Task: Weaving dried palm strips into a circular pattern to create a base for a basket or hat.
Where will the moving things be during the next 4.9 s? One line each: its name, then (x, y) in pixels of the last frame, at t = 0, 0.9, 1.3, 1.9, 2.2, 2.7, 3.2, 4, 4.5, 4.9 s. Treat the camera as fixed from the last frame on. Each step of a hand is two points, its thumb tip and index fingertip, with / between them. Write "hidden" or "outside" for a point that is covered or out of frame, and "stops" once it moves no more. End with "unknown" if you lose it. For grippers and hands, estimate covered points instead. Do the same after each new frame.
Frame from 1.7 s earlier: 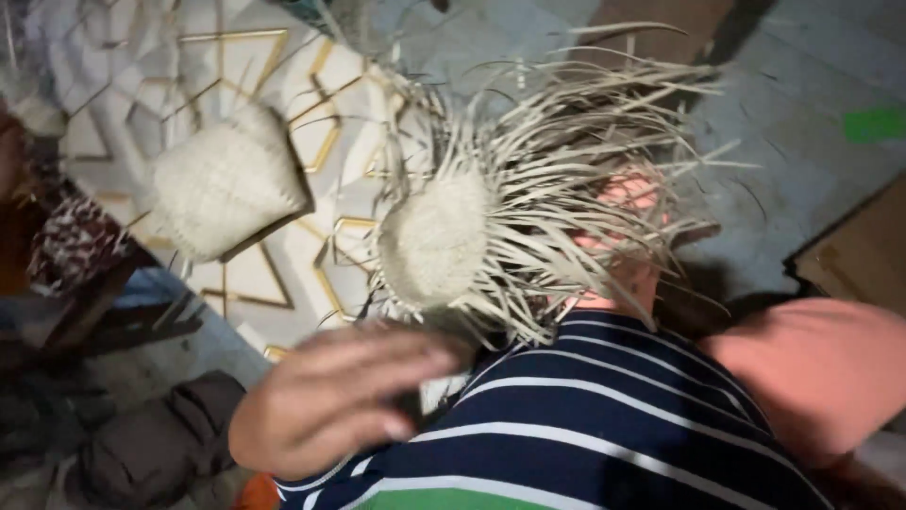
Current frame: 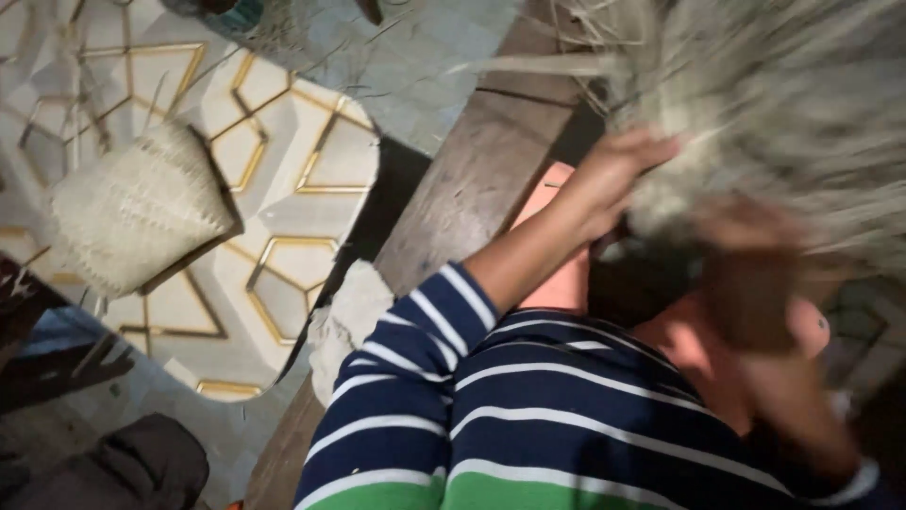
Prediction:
partly woven palm basket with loose strips: (694, 135) (655, 179) (648, 196) (630, 198) (616, 196) (632, 198) (631, 197) (637, 192) (646, 200) (651, 202)
left hand: (673, 153)/(664, 165) (617, 225)/(623, 214) (623, 234)/(633, 225) (632, 256)/(631, 242) (616, 242)/(621, 232) (618, 245)/(624, 240) (633, 239)/(636, 235) (646, 236)/(645, 233) (650, 261)/(650, 250) (632, 245)/(632, 237)
right hand: (705, 207)/(714, 192) (677, 236)/(675, 216) (665, 220)/(660, 206) (639, 231)/(640, 218) (656, 259)/(657, 238) (638, 273)/(640, 239) (674, 263)/(679, 240) (649, 253)/(655, 259) (663, 243)/(667, 248) (664, 234)/(677, 232)

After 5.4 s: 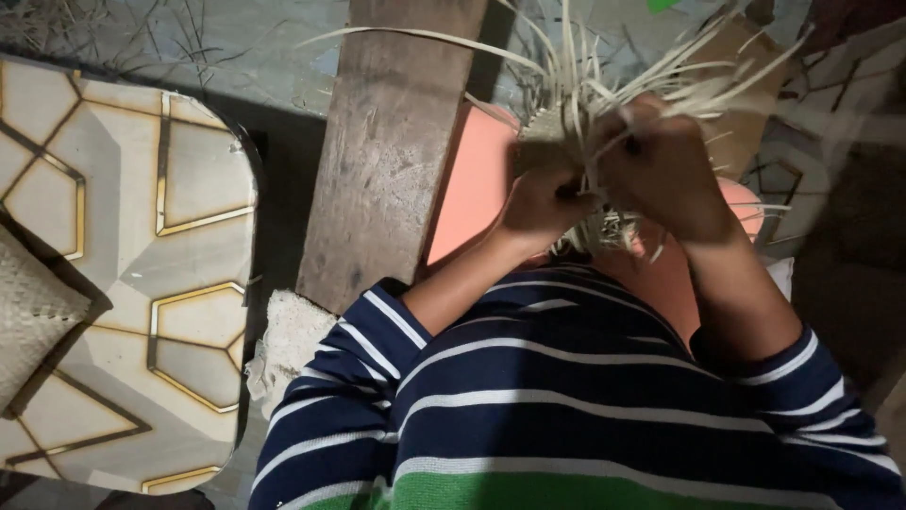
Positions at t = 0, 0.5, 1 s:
partly woven palm basket with loose strips: (580, 144) (582, 154) (573, 104)
left hand: (595, 204)/(580, 197) (585, 188)/(571, 189) (608, 153)/(604, 162)
right hand: (591, 145)/(606, 157) (618, 230)/(609, 212) (615, 161)/(606, 153)

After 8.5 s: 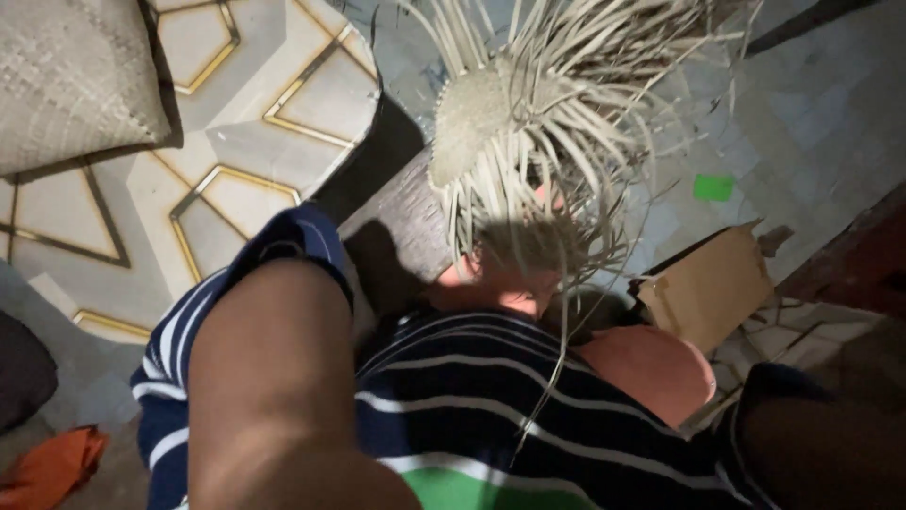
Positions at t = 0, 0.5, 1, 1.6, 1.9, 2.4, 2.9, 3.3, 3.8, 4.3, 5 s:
partly woven palm basket with loose strips: (507, 120) (507, 120) (507, 120) (505, 109) (536, 66) (557, 101) (549, 105) (502, 88) (498, 131) stops

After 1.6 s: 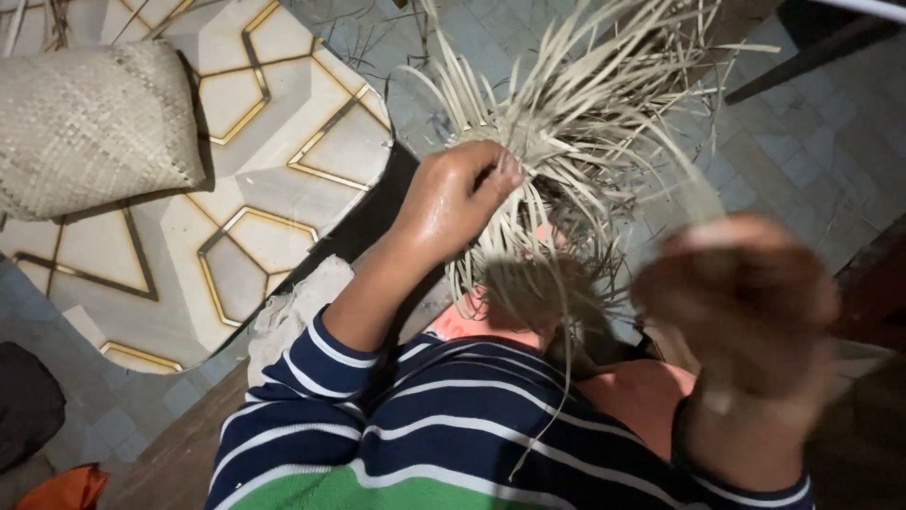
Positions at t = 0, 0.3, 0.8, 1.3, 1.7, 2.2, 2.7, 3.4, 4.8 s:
partly woven palm basket with loose strips: (517, 156) (543, 120) (562, 148) (555, 151) (513, 138) (510, 174) (514, 173) (509, 174) (490, 179)
left hand: (513, 179)/(507, 181) (545, 185)/(544, 183) (551, 189)/(546, 177) (545, 197)/(544, 194) (533, 200)/(535, 193) (522, 209)/(522, 212) (524, 219)/(532, 213) (513, 219)/(510, 219) (508, 239)/(498, 225)
right hand: (654, 307)/(654, 271) (514, 238)/(533, 228) (549, 224)/(558, 226) (550, 230)/(558, 235) (524, 221)/(532, 204) (540, 238)/(537, 237) (544, 205)/(544, 209) (552, 201)/(543, 184) (498, 202)/(502, 196)

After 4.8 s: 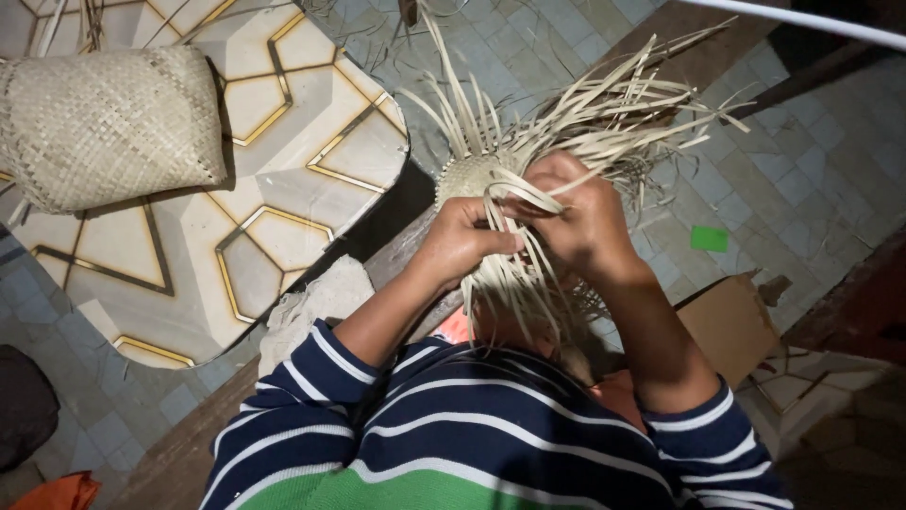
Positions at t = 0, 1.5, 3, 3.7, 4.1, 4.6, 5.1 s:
partly woven palm basket with loose strips: (507, 187) (509, 189) (495, 190) (489, 189) (487, 189) (484, 191) (482, 181)
left hand: (522, 246)/(512, 232) (514, 230)/(515, 231) (506, 234)/(503, 229) (507, 233)/(508, 223) (506, 248)/(505, 226) (496, 257)/(496, 238) (500, 236)/(496, 226)
right hand: (514, 210)/(517, 204) (540, 233)/(540, 238) (512, 224)/(519, 214) (506, 232)/(519, 218) (496, 221)/(508, 210) (484, 217)/(500, 206) (511, 214)/(536, 210)

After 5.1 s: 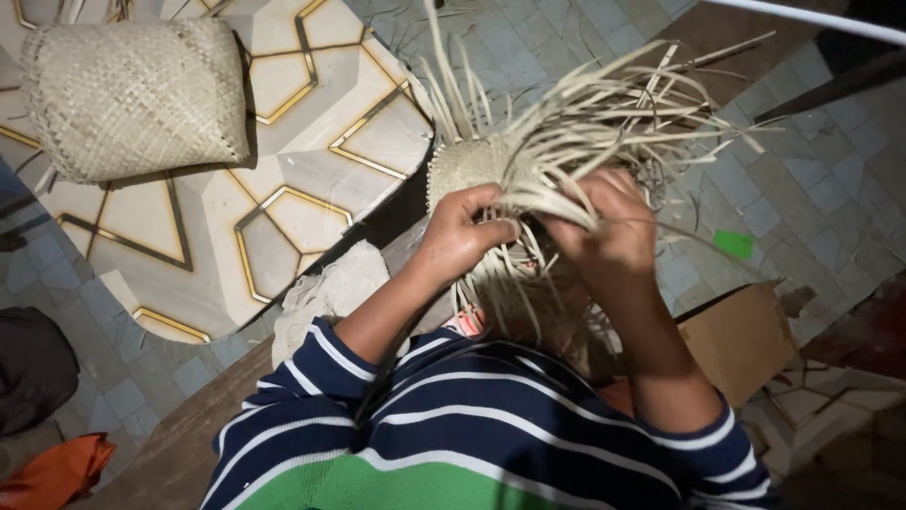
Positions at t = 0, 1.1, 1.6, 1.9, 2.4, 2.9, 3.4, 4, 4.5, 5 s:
partly woven palm basket with loose strips: (503, 177) (460, 181) (520, 152) (526, 154) (529, 155) (529, 159) (526, 159) (519, 160) (527, 150) (520, 148)
left hand: (518, 234)/(514, 224) (472, 210)/(476, 203) (503, 186)/(509, 179) (507, 189)/(506, 183) (515, 200)/(513, 191) (517, 202)/(520, 192) (515, 209)/(508, 203) (521, 231)/(509, 214) (515, 198)/(517, 178) (510, 192)/(516, 176)
right hand: (531, 213)/(557, 210) (491, 232)/(498, 214) (574, 165)/(562, 136) (538, 215)/(541, 205) (540, 237)/(560, 206) (548, 219)/(545, 217) (563, 187)/(554, 189) (555, 174)/(553, 182) (546, 197)/(546, 178) (525, 192)/(530, 174)

